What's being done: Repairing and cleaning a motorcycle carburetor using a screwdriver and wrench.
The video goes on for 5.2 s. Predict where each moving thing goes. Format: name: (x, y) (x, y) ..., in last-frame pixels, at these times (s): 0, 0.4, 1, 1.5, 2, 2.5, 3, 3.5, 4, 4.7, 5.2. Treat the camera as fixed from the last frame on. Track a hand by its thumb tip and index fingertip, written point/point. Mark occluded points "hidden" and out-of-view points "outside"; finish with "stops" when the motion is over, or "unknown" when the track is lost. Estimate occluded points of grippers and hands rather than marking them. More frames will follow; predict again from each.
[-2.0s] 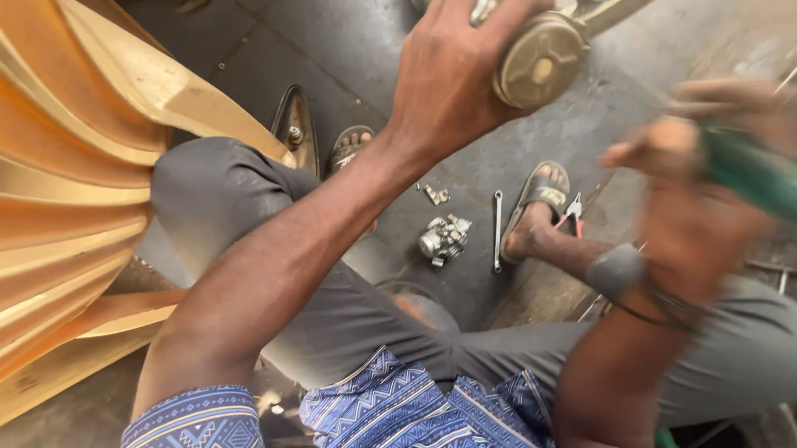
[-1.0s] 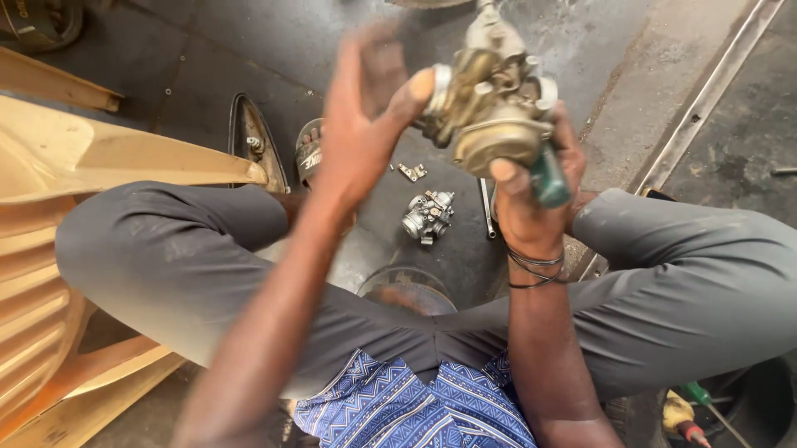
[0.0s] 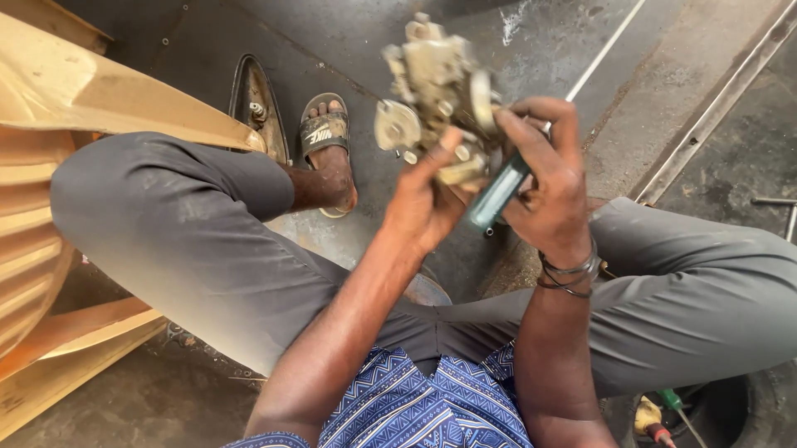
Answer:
tarnished metal carburetor body: (436, 97) (339, 88) (320, 47) (294, 50) (298, 66) (303, 65) hidden hidden hidden hidden hidden
long green-handled screwdriver: (554, 122) (513, 157) (510, 124) (423, 200) (420, 187) (444, 180) (447, 178) (456, 172) (442, 180) (453, 169) (454, 172)
round metal carburetor top cover: (463, 172) (381, 117) (364, 73) (333, 67) (333, 66) (347, 63) (363, 61) (371, 58) (356, 64) (366, 67) (372, 69)
left hand: (451, 133)/(477, 114) (352, 91)/(382, 92) (331, 48)/(363, 51) (304, 43)/(331, 41) (304, 43)/(333, 40) (308, 41)/(346, 40) (327, 39)/(359, 38) (341, 37)/(359, 31) (322, 41)/(358, 41) (342, 44)/(360, 59) (337, 49)/(369, 58)
right hand: (468, 174)/(498, 112) (491, 142)/(505, 136) (488, 198)/(521, 181) (456, 273)/(452, 228) (457, 269)/(452, 226) (486, 264)/(486, 217) (495, 265)/(479, 223) (478, 251)/(479, 214) (492, 272)/(476, 222) (485, 249)/(484, 205) (484, 248)/(480, 214)

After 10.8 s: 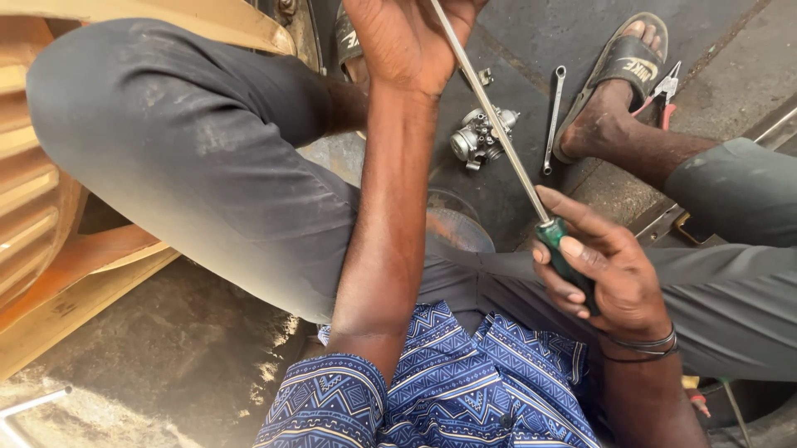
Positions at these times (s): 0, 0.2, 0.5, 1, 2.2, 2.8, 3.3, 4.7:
tarnished metal carburetor body: hidden hidden hidden outside outside outside outside (375, 12)
long green-handled screwdriver: (513, 156) (505, 162) (509, 148) (505, 152) (503, 181) (497, 173) (514, 167) (511, 100)
round metal carburetor top cover: hidden hidden outside outside outside outside outside (401, 25)
right hand: (571, 244)/(543, 190) (565, 239)/(534, 194) (567, 227)/(535, 185) (559, 232)/(531, 189) (569, 259)/(529, 204) (544, 241)/(517, 204) (560, 258)/(562, 191) (461, 123)/(497, 69)

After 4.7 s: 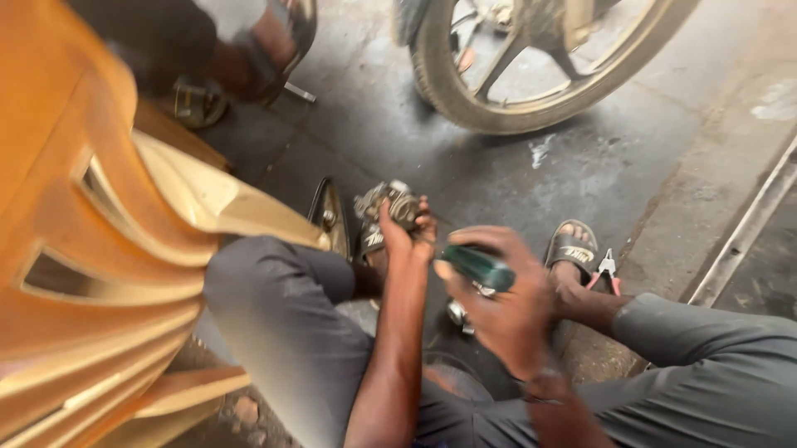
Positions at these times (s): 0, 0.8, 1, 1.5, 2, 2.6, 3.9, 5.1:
long green-handled screwdriver: (467, 259) (554, 288) (546, 279) (549, 274) (548, 269) (550, 268) (550, 246) (551, 250)
right hand: (440, 271)/(457, 243) (481, 264)/(492, 245) (483, 260)/(495, 252) (488, 257)/(502, 248) (486, 253)/(500, 241) (491, 254)/(506, 245) (506, 244)/(532, 235) (509, 249)/(522, 232)

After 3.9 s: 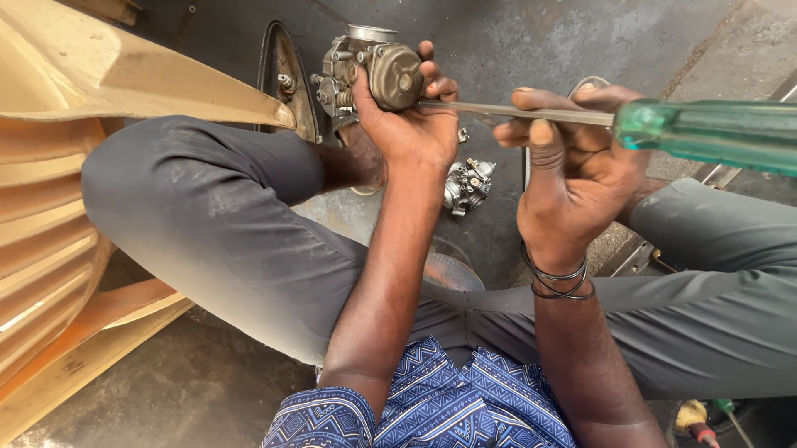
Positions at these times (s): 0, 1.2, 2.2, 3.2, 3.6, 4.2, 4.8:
tarnished metal carburetor body: (364, 70) (372, 68) (386, 59) (387, 61) stops
long green-handled screwdriver: (608, 121) (614, 128) (658, 151) (637, 136) (639, 160) (649, 146) (664, 132)
round metal carburetor top cover: (396, 77) (404, 77) (420, 78) stops
left hand: (356, 72)/(400, 52) (364, 69)/(405, 55) (381, 65)/(426, 52) (384, 66)/(427, 54) (385, 66)/(425, 55) (386, 62)/(429, 56) (390, 62)/(432, 58)
right hand: (538, 121)/(579, 104) (546, 129)/(567, 100) (654, 148)/(648, 128) (625, 133)/(618, 114) (592, 150)/(621, 121) (601, 146)/(625, 114) (625, 130)/(643, 91)

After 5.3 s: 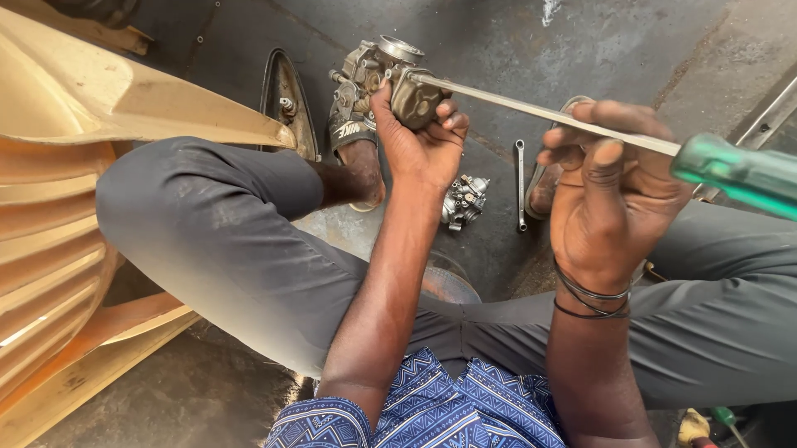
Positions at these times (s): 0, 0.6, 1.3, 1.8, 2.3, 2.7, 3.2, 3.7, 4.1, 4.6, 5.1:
tarnished metal carburetor body: (384, 77) (384, 78) (392, 78) (397, 79) (389, 81) (392, 78) (395, 75) (396, 74) (411, 74) (415, 85) (414, 83)
long green-handled screwdriver: (629, 138) (626, 144) (659, 149) (648, 145) (646, 136) (641, 133) (652, 122) (658, 126) (550, 107) (482, 102) (496, 109)
round metal carburetor top cover: (417, 98) (418, 98) (420, 100) (429, 101) (423, 101) (425, 98) (429, 95) (432, 95) (449, 100) (460, 115) (463, 124)
left hand: (381, 84)/(421, 83) (384, 82)/(419, 84) (388, 81)/(429, 84) (396, 80)/(437, 87) (391, 81)/(427, 83) (392, 80)/(432, 82) (395, 77)/(435, 81) (399, 74)/(438, 79) (415, 77)/(458, 85) (422, 89)/(465, 84) (412, 84)/(454, 81)
right hand: (605, 145)/(605, 122) (591, 151)/(608, 112) (594, 137)/(617, 126) (593, 144)/(631, 124) (599, 135)/(641, 92) (615, 132)/(623, 117) (631, 117)/(638, 92) (693, 120)/(679, 106) (518, 102)/(523, 95) (442, 134)/(472, 99) (464, 128)/(471, 97)

